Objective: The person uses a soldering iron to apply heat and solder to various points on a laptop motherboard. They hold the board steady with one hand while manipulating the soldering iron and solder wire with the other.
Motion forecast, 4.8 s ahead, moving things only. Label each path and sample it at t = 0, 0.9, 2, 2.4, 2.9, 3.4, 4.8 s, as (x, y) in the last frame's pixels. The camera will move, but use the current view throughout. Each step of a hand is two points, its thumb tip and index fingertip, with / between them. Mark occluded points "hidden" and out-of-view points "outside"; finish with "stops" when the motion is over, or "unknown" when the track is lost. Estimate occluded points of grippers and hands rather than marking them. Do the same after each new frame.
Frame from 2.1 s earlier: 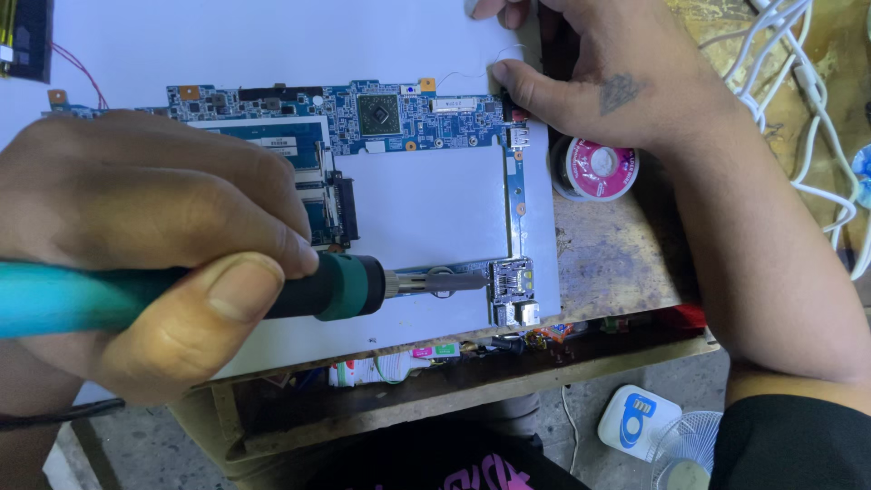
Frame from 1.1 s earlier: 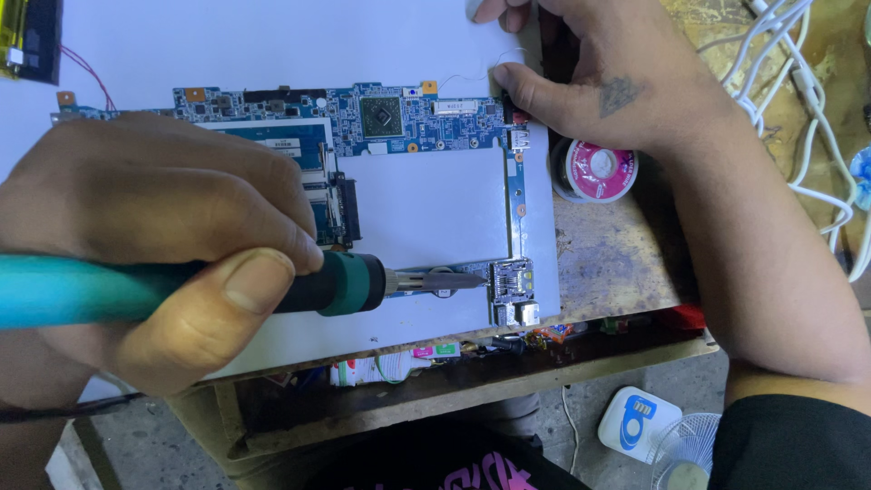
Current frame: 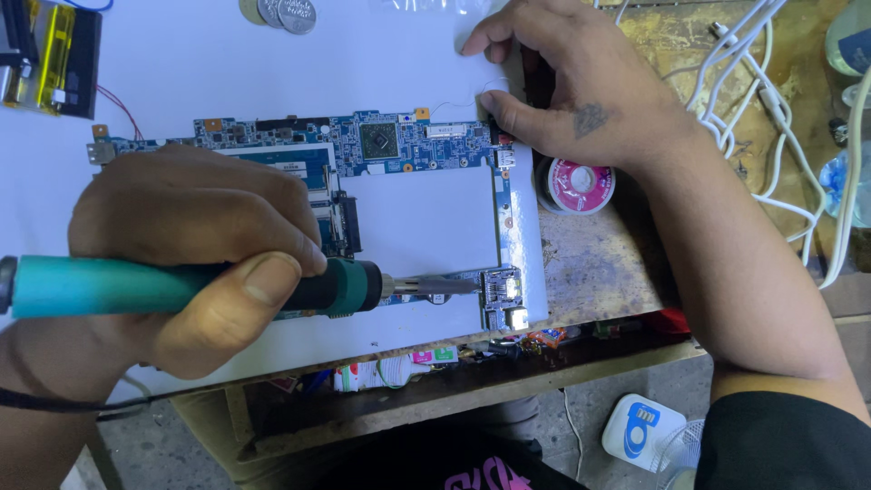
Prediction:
left hand: (294, 262)/(293, 271) (291, 267)/(294, 275) (292, 285)/(282, 288) (289, 278)/(267, 298) (294, 284)/(271, 299) (293, 275)/(279, 289) (296, 265)/(294, 264)

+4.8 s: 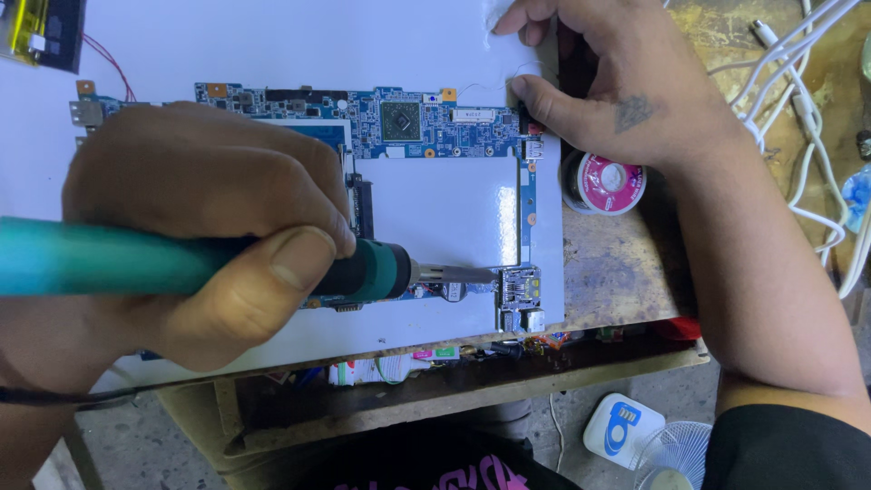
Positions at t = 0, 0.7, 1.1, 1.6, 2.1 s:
left hand: (328, 259)/(322, 257) (327, 261)/(320, 259) (326, 263)/(315, 265) (333, 257)/(316, 261) (319, 256)/(288, 274)

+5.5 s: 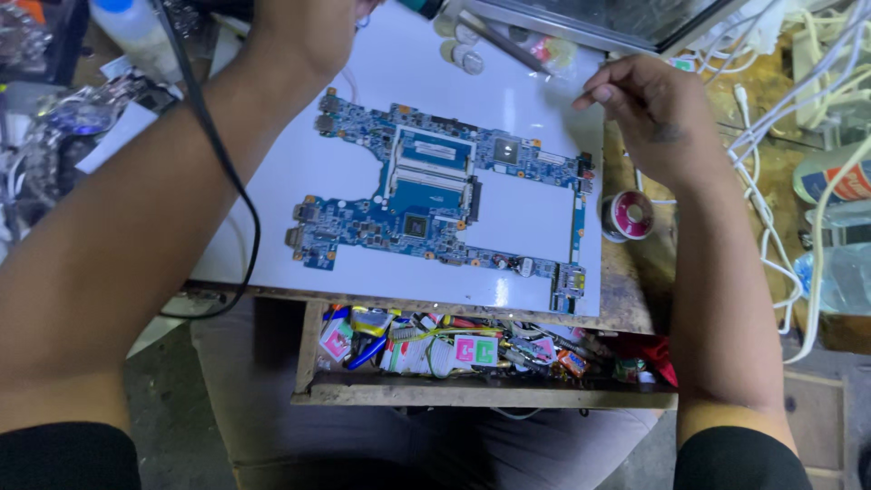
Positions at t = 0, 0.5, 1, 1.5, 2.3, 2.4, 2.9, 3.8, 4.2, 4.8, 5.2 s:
teal and black soldering iron: hidden hidden (361, 7) (364, 6) (391, 1) (392, 24) (403, 85) (443, 89) (446, 87) (440, 92) (438, 93)
short piece of thin solder wire: hidden hidden hidden (553, 116) (563, 114) (568, 114) (555, 121) (538, 132) stops
right hand: (598, 86)/(594, 89) (599, 78)/(599, 84) (595, 94)/(592, 81) (570, 108)/(573, 100) (585, 105)/(586, 97) (582, 110)/(586, 97) (573, 123)/(574, 109) (549, 134)/(555, 122) stops

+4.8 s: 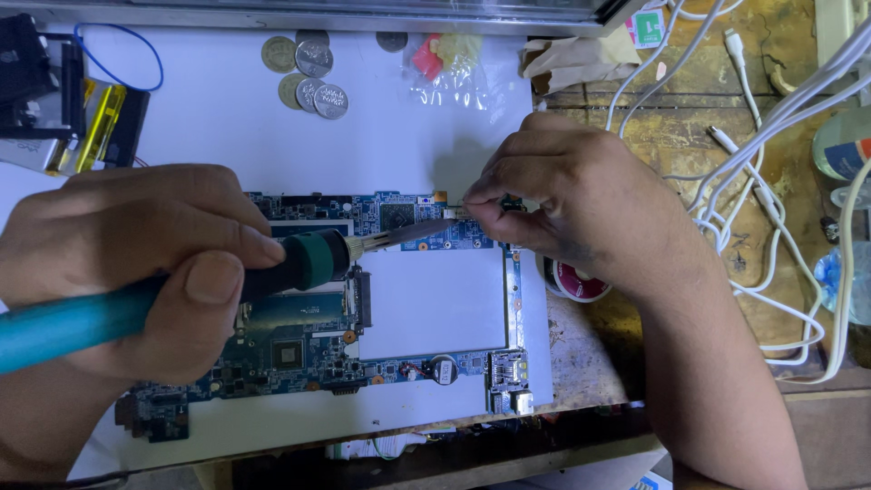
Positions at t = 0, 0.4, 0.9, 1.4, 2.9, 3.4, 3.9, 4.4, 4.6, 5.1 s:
teal and black soldering iron: (242, 279) (243, 277) (241, 274) (240, 275) (247, 284) (257, 290) (255, 293) (275, 297) stops
short piece of thin solder wire: (459, 211) (458, 212) (460, 213) (457, 214) (503, 136) (496, 136) stops
left hand: (241, 242)/(241, 239) (237, 241)/(239, 237) (237, 237)/(243, 233) (230, 237)/(237, 235) (246, 244)/(256, 251) (269, 263)/(267, 263) (264, 271)/(267, 265) (286, 281)/(283, 271) stops
right hand: (472, 220)/(479, 198) (472, 219)/(480, 200) (470, 220)/(480, 201) (474, 220)/(478, 200) (545, 121)/(527, 114) (532, 101)/(515, 103) stops

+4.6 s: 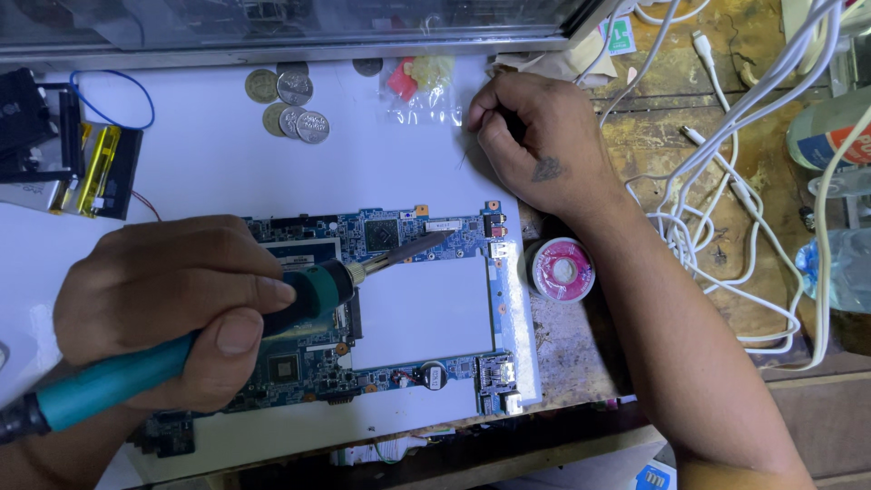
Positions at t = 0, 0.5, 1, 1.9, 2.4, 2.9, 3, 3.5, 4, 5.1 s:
teal and black soldering iron: (256, 316) (251, 317) (258, 314) (255, 311) (258, 313) (255, 312) (242, 305) (226, 290) (237, 297) (230, 303)
left hand: (267, 301)/(267, 291) (265, 303)/(263, 288) (274, 304)/(271, 292) (277, 303)/(270, 290) (281, 301)/(277, 289) (273, 295)/(268, 287) (247, 276)/(247, 274) (213, 256)/(217, 258) (235, 263)/(239, 267) (235, 275)/(229, 275)

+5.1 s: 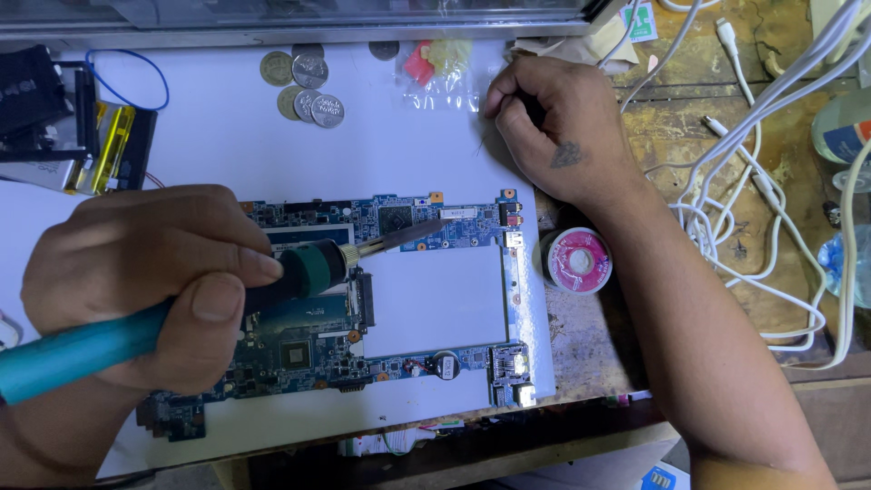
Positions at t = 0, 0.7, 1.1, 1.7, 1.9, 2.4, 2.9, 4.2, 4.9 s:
teal and black soldering iron: (242, 290) (240, 297) (230, 296) (234, 282) (225, 267) (206, 222) (224, 244) (224, 252) (224, 257)
left hand: (248, 261)/(242, 262) (251, 276)/(244, 271) (230, 276)/(233, 270) (227, 238)/(229, 244) (213, 212)/(223, 217) (168, 152)/(197, 214) (193, 187)/(221, 214) (197, 204)/(224, 218) (192, 202)/(220, 224)
right hand: (512, 102)/(498, 103) (511, 102)/(498, 103) (513, 101)/(499, 104) (513, 99)/(499, 102) (515, 99)/(501, 101) (519, 98)/(505, 101) (519, 98)/(505, 101) (520, 99)/(507, 104) (495, 192)/(470, 114)

